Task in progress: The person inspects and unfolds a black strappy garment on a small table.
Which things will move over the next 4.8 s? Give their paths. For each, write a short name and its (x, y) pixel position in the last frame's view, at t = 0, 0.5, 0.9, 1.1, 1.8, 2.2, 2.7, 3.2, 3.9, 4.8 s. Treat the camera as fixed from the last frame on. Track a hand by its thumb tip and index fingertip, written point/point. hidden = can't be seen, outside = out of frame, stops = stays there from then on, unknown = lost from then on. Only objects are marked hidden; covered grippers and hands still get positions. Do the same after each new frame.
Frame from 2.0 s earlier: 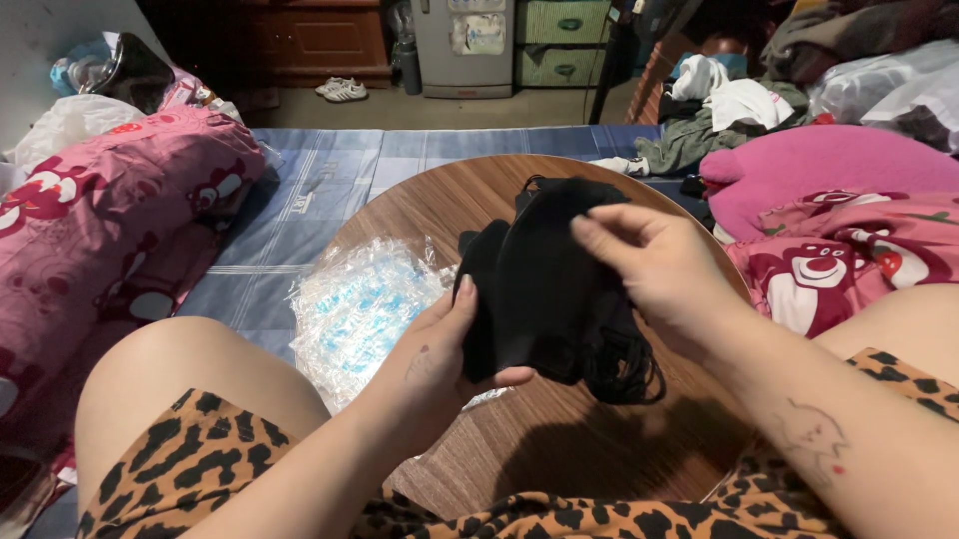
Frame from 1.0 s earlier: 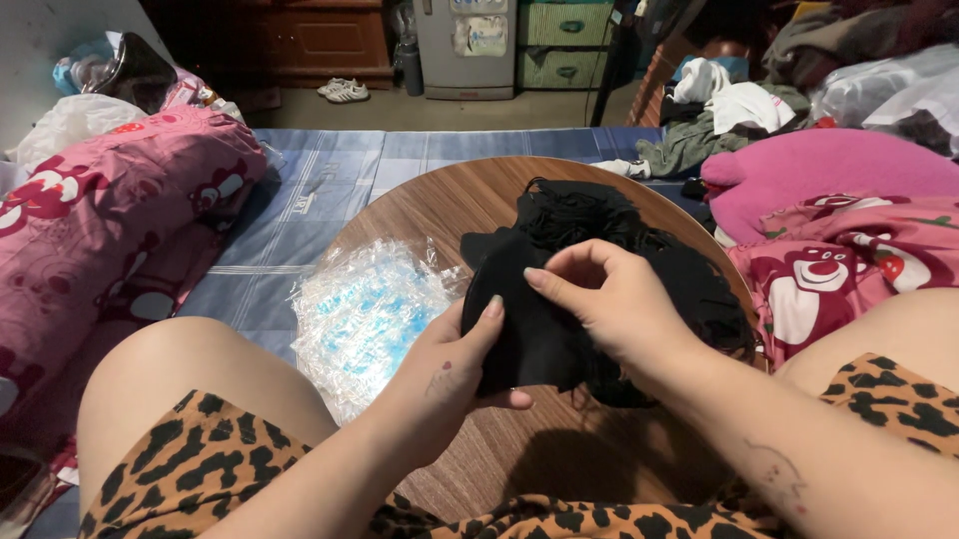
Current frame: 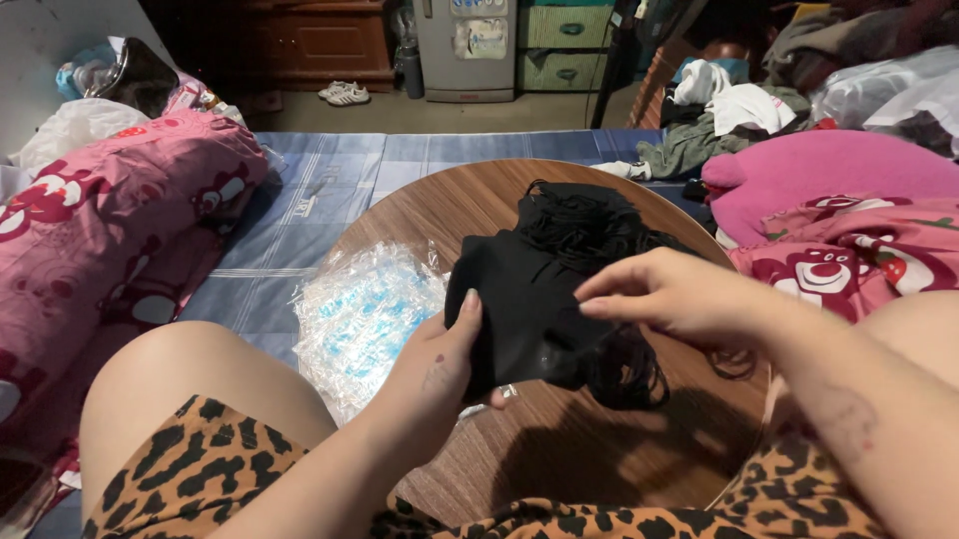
stack of black face masks: (509, 322) (503, 323) (501, 322) (502, 323) (504, 322) (500, 321) (490, 327) (506, 331) (518, 328) (511, 325)
black face mask: hidden (678, 293) (673, 280) (671, 278) (670, 276) (690, 216) (517, 297) (509, 322) (518, 324) hidden
left hand: (480, 291)/(510, 327) (472, 289)/(493, 334) (468, 292)/(487, 334) (473, 292)/(494, 334) (472, 292)/(499, 330) (469, 292)/(496, 330) (496, 290)/(515, 305) (445, 262)/(525, 293) (507, 308)/(520, 326) (484, 295)/(509, 328)
right hand: (585, 315)/(569, 305) (661, 272)/(690, 263) (656, 298)/(703, 260) (658, 297)/(707, 241) (659, 297)/(705, 256) (708, 194)/(717, 203) (538, 272)/(528, 265) (520, 295)/(515, 260) (525, 280)/(526, 226) (546, 342)/(527, 292)

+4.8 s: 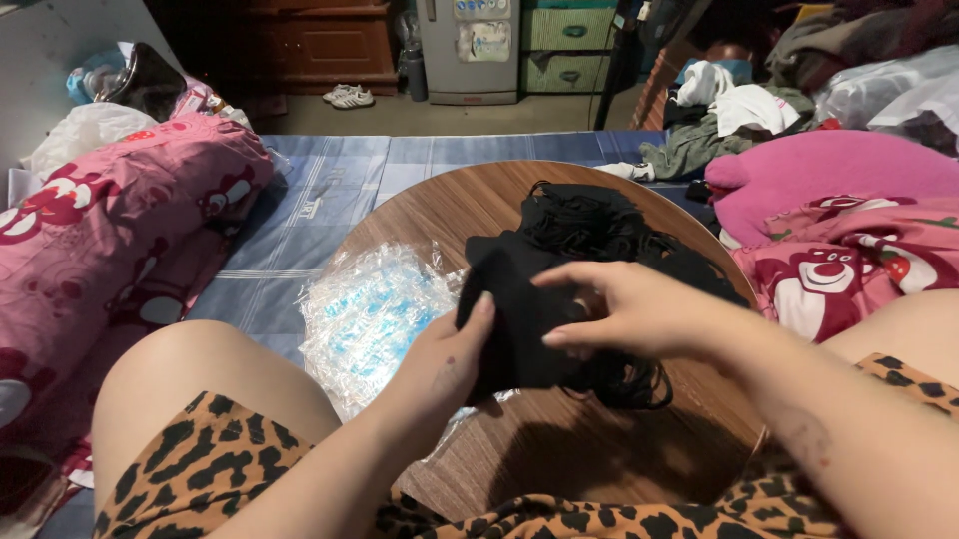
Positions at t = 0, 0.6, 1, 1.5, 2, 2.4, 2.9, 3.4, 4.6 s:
stack of black face masks: (517, 323) (505, 319) (511, 323) (515, 325) (517, 326) (509, 324) (488, 322) (515, 332) (524, 331)
black face mask: hidden (687, 305) (674, 288) (674, 283) (671, 277) (677, 242) (532, 301) (518, 318) (524, 324)
left hand: (490, 293)/(515, 327) (477, 290)/(504, 320) (484, 294)/(510, 325) (488, 297)/(509, 336) (490, 300)/(515, 336) (484, 297)/(503, 338) (472, 273)/(513, 305) (439, 269)/(531, 298) (518, 303)/(523, 326)
right hand: (551, 341)/(532, 291) (639, 276)/(652, 265) (652, 302)/(696, 276) (650, 302)/(706, 253) (650, 302)/(704, 250) (697, 226)/(704, 234) (560, 266)/(548, 246) (534, 281)/(529, 264) (533, 284)/(532, 275)

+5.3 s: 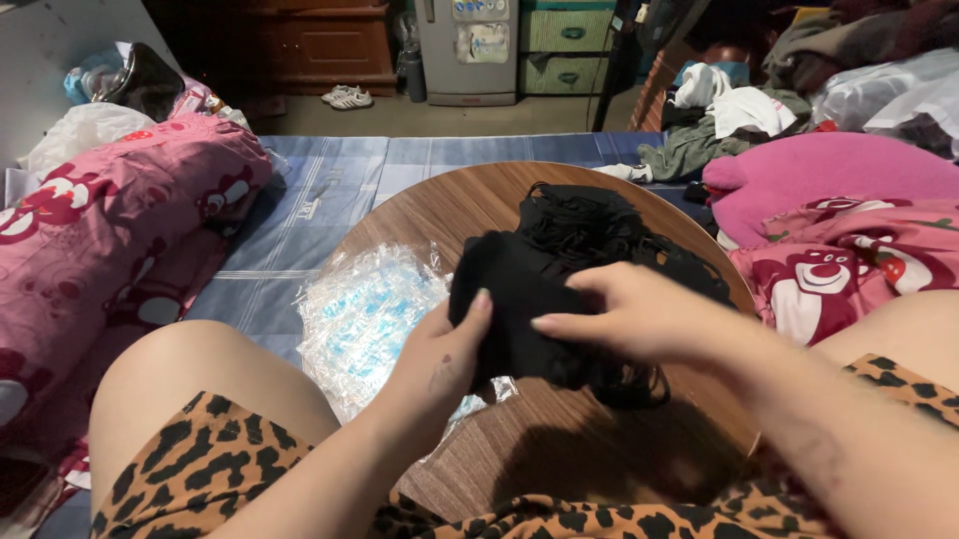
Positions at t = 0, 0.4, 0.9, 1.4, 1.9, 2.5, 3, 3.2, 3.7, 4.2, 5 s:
stack of black face masks: (509, 320) (498, 309) (482, 304) (485, 307) (488, 308) (493, 310) (498, 319) (509, 323) (522, 327) (529, 334) (535, 367)
black face mask: hidden hidden (676, 298) (674, 287) (670, 283) (615, 219) (522, 306) (518, 313) (524, 321) (529, 330) hidden
left hand: (487, 291)/(505, 316) (475, 279)/(495, 312) (457, 285)/(482, 300) (462, 287)/(486, 303) (464, 287)/(491, 310) (472, 288)/(495, 308) (447, 265)/(526, 288) (445, 266)/(525, 282) (512, 295)/(529, 319) (519, 310)/(523, 338) (527, 324)/(537, 365)
right hand: (538, 326)/(575, 331) (593, 312)/(603, 313) (662, 292)/(693, 279) (652, 306)/(703, 280) (673, 273)/(699, 260) (643, 203)/(653, 188) (544, 277)/(532, 268) (538, 281)/(529, 266) (535, 285)/(525, 259) (533, 285)/(529, 258) (529, 315)/(515, 293)

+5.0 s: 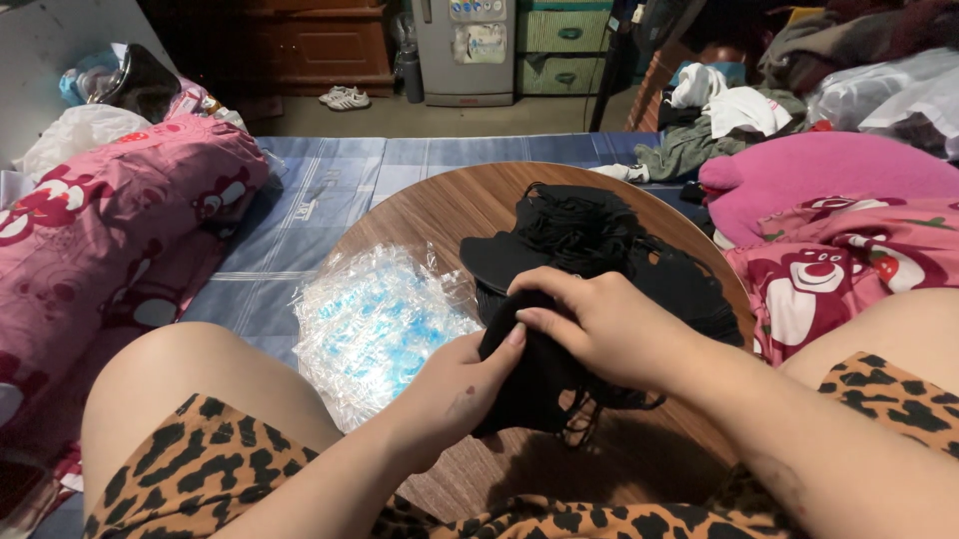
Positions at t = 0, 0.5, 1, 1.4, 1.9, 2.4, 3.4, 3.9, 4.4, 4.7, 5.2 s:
stack of black face masks: (532, 367) (508, 320) (479, 306) (484, 308) (489, 310) (491, 313) (492, 314) (501, 320) (504, 324) (511, 326) (517, 329)
black face mask: hidden hidden (672, 295) (672, 295) (671, 293) (667, 285) (635, 237) (560, 279) (516, 310) (512, 318) (519, 323)
left hand: (523, 325)/(533, 366) (485, 287)/(506, 322) (457, 279)/(487, 305) (461, 282)/(488, 310) (464, 284)/(489, 310) (465, 287)/(489, 310) (468, 290)/(490, 314) (481, 287)/(511, 325) (448, 261)/(519, 307) (432, 262)/(518, 289) (501, 297)/(511, 325)
right hand: (526, 315)/(511, 293) (595, 317)/(575, 293) (674, 295)/(701, 276) (671, 317)/(711, 291) (667, 317)/(714, 284) (673, 292)/(713, 264) (641, 216)/(662, 224) (579, 257)/(579, 223) (522, 273)/(533, 276) (517, 279)/(529, 281) (520, 271)/(527, 264)

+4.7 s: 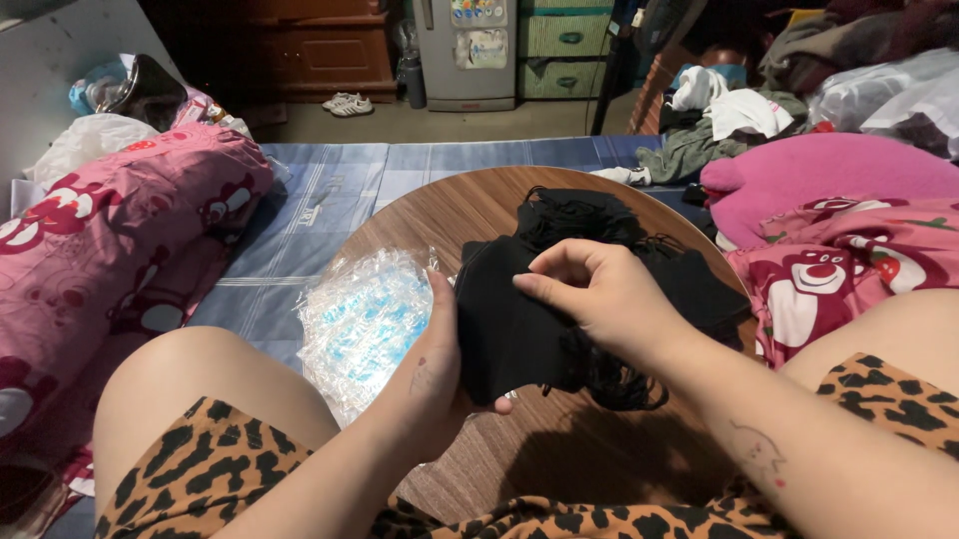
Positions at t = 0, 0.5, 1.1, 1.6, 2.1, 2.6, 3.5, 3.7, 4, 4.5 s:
stack of black face masks: (512, 329) (519, 333) (530, 349) (527, 350) (499, 314) (485, 311) (500, 320) stops
black face mask: hidden (691, 293) (691, 293) (691, 293) (691, 293) (691, 293) (676, 287) (676, 283) (666, 279) (666, 254)
left hand: (434, 267)/(519, 293) (503, 301)/(513, 329) (521, 323)/(526, 352) (517, 315)/(521, 360) (479, 283)/(495, 336) (464, 284)/(487, 318) (475, 293)/(494, 334) stops
right hand: (518, 283)/(530, 285) (521, 275)/(528, 268) (524, 289)/(498, 255) (527, 304)/(498, 263) (587, 313)/(566, 291) (668, 290)/(708, 258) (665, 305)/(736, 281) (669, 299)/(737, 277) (698, 272)/(714, 234) (703, 244)/(665, 242)

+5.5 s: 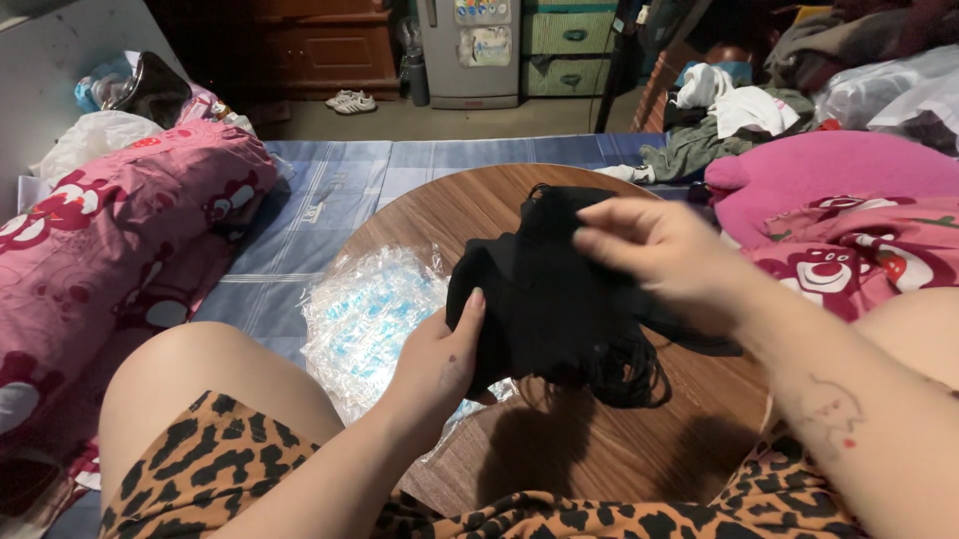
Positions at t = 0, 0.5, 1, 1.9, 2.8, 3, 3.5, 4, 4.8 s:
stack of black face masks: (502, 322) (498, 315) (517, 317) (527, 341) (496, 307) (500, 309) (477, 305) (480, 306) (483, 312)
black face mask: (566, 273) (513, 307) (518, 309) (529, 334) hidden hidden hidden hidden hidden
black face mask: hidden hidden hidden hidden hidden hidden (673, 297) (672, 288) (650, 238)
left hand: (485, 288)/(497, 334) (430, 265)/(513, 288) (482, 273)/(528, 308) (517, 308)/(518, 348) (476, 279)/(490, 325) (477, 277)/(492, 328) (453, 278)/(476, 312) (455, 282)/(478, 309) (461, 287)/(483, 311)
right hand: (578, 242)/(565, 226) (528, 280)/(529, 266) (523, 281)/(522, 268) (517, 292)/(498, 243) (580, 318)/(565, 286) (603, 306)/(592, 287) (664, 316)/(698, 293) (662, 316)/(709, 291) (670, 232)/(657, 236)

